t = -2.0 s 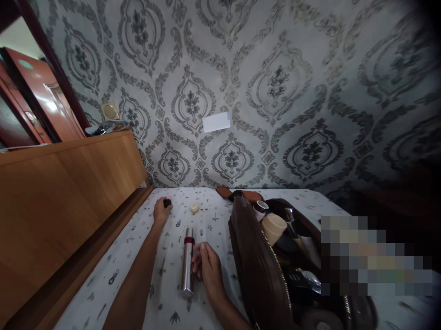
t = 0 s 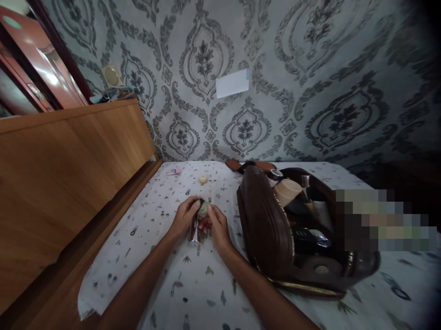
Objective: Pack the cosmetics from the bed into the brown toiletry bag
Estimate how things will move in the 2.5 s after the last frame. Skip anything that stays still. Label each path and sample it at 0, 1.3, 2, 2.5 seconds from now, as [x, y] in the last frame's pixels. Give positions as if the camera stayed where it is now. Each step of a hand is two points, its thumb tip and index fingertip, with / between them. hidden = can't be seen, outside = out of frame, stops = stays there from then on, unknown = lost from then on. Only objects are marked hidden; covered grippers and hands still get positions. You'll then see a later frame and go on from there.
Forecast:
small jar with dark green lid: [203, 208] [206, 209] [211, 208] [213, 207]
left hand: [200, 201]/[203, 201] [203, 205]/[204, 200] [208, 206]/[208, 197] [210, 202]/[209, 196]
right hand: [207, 205]/[204, 209] [212, 204]/[206, 212] [219, 204]/[207, 208] [221, 203]/[207, 207]

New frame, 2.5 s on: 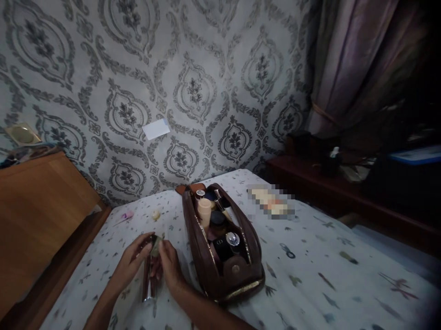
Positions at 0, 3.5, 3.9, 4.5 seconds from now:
small jar with dark green lid: [156, 246] [221, 214] [217, 210] [218, 213]
beige cosmetic bottle: [205, 210] hidden hidden [209, 198]
left hand: [151, 242]/[155, 234] [220, 217]/[224, 207] [217, 219]/[220, 192] [209, 193]/[215, 192]

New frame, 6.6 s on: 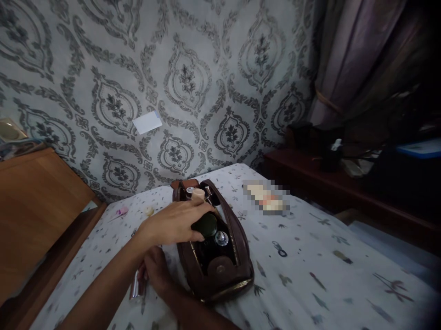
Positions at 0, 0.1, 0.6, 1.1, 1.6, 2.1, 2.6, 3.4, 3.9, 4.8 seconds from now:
tiny jar with yellow lid: [150, 212] [150, 212] [150, 212] [150, 212] [150, 212] [150, 212] [150, 212] [150, 212] [150, 210] [138, 239]
left hand: [201, 233]/[213, 216] [202, 213]/[206, 205] [196, 198]/[196, 200] [202, 200]/[199, 202] [200, 205]/[207, 198] [173, 195]/[178, 193] [138, 216]/[137, 230] [134, 229]/[136, 224] [148, 215]/[151, 207] [124, 245]/[132, 235]

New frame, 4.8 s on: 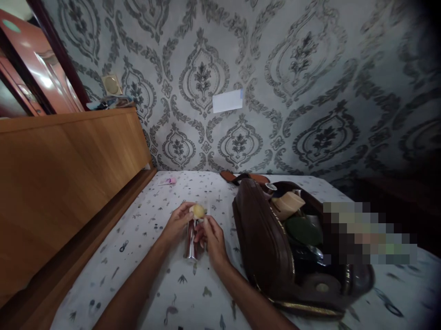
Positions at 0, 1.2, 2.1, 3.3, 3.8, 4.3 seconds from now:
tiny jar with yellow lid: [198, 212] [200, 222] stops
left hand: [194, 213]/[197, 206] [200, 225]/[203, 217] [201, 223]/[202, 220] stops

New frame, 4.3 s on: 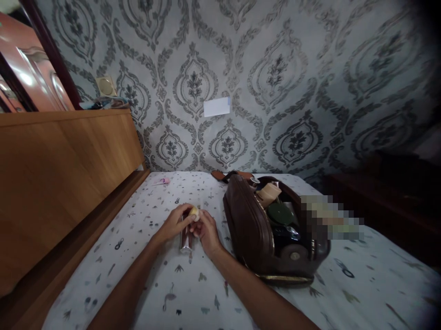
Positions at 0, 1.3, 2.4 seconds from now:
tiny jar with yellow lid: [195, 214] [199, 211] [270, 172]
left hand: [196, 215]/[197, 213] [197, 212]/[197, 205] [273, 174]/[266, 166]

